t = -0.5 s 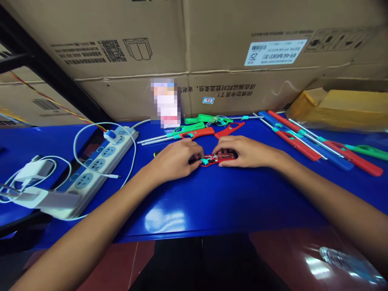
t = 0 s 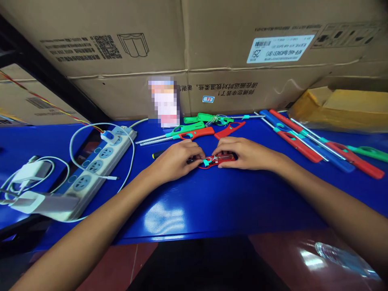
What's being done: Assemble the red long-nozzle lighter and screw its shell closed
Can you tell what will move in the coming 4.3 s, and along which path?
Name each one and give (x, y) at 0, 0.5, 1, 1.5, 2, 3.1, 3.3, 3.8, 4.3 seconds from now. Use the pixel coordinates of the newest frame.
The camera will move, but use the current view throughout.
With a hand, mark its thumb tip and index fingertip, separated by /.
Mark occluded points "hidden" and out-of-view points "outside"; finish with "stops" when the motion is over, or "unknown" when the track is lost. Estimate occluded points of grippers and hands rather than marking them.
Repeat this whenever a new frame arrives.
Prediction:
left hand: (202, 160)/(204, 162) (202, 156)/(205, 160) (202, 157)/(205, 160) (199, 157)/(207, 159) (203, 159)/(207, 159) (205, 159)/(207, 159) (205, 158)/(207, 159) (200, 152)/(205, 153) (201, 160)/(204, 159)

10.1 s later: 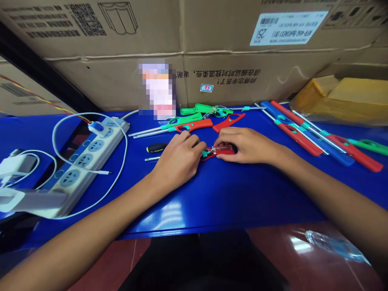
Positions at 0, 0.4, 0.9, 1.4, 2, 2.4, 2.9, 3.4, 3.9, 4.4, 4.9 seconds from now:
left hand: (201, 152)/(204, 152) (200, 152)/(203, 150) (203, 153)/(203, 153) (203, 152)/(200, 152) (203, 150)/(200, 151) (202, 148)/(200, 149) (199, 147)/(198, 147) (202, 148)/(200, 149) stops
right hand: (219, 155)/(218, 150) (220, 156)/(217, 149) (216, 146)/(212, 149) stops

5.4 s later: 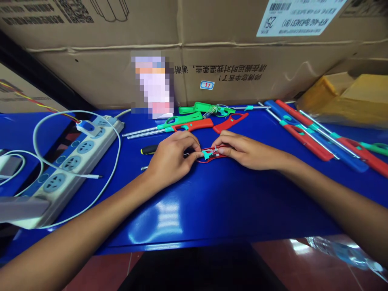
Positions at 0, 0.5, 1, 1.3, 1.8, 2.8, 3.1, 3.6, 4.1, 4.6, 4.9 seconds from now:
open red long-nozzle lighter: (212, 154) (210, 154) (211, 155) (212, 155) (212, 156) (211, 159) (211, 161) (213, 161) (215, 164) (216, 157) (211, 153)
left hand: (200, 152)/(199, 152) (201, 152)/(200, 153) (201, 152)/(201, 153) (201, 152)/(201, 154) (202, 153)/(201, 154) (201, 155)/(200, 156) (202, 157)/(199, 158) (200, 156)/(201, 158) (202, 158)/(203, 161) (203, 154)/(206, 157) (201, 152)/(200, 155)
right hand: (215, 149)/(212, 153) (219, 155)/(220, 151) (223, 154)/(220, 154) (224, 154)/(221, 155) (222, 155)/(219, 157) (220, 159)/(219, 159) (222, 162)/(219, 162) (223, 156)/(217, 157) (225, 158)/(217, 158) (224, 154)/(220, 157) (218, 152)/(215, 155)

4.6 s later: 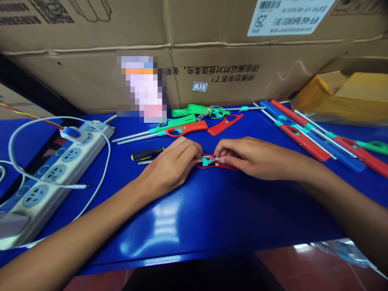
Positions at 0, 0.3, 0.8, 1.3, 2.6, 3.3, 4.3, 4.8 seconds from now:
left hand: (198, 159)/(201, 163) (195, 157)/(195, 160) (193, 156)/(193, 163) (192, 156)/(193, 163) (191, 160)/(195, 164) (191, 162)/(194, 166) (194, 160)/(193, 162) (197, 158)/(195, 161)
right hand: (219, 159)/(215, 162) (213, 157)/(210, 159) (212, 158)/(209, 160) (211, 152)/(214, 158) stops

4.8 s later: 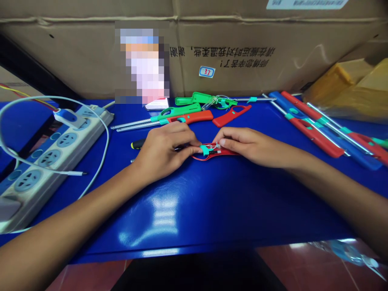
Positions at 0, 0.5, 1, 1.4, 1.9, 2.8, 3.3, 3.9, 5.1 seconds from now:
open red long-nozzle lighter: (212, 151) (212, 153) (212, 154) (213, 154) (212, 155) (216, 159) (216, 159) (213, 159) (210, 157)
left hand: (202, 148)/(199, 151) (200, 147)/(197, 152) (201, 150)/(199, 155) (200, 149)/(199, 154) (200, 151)/(200, 156) (205, 157)/(203, 161) (206, 156)/(205, 161) (202, 154)/(204, 159) (186, 155)/(190, 157)
right hand: (216, 142)/(217, 150) (216, 145)/(219, 153) (215, 147)/(218, 153) (215, 147)/(217, 153) (216, 148)/(217, 154) (220, 150)/(217, 148) (219, 152)/(222, 155) (228, 169)/(214, 160) (228, 161)/(211, 158)

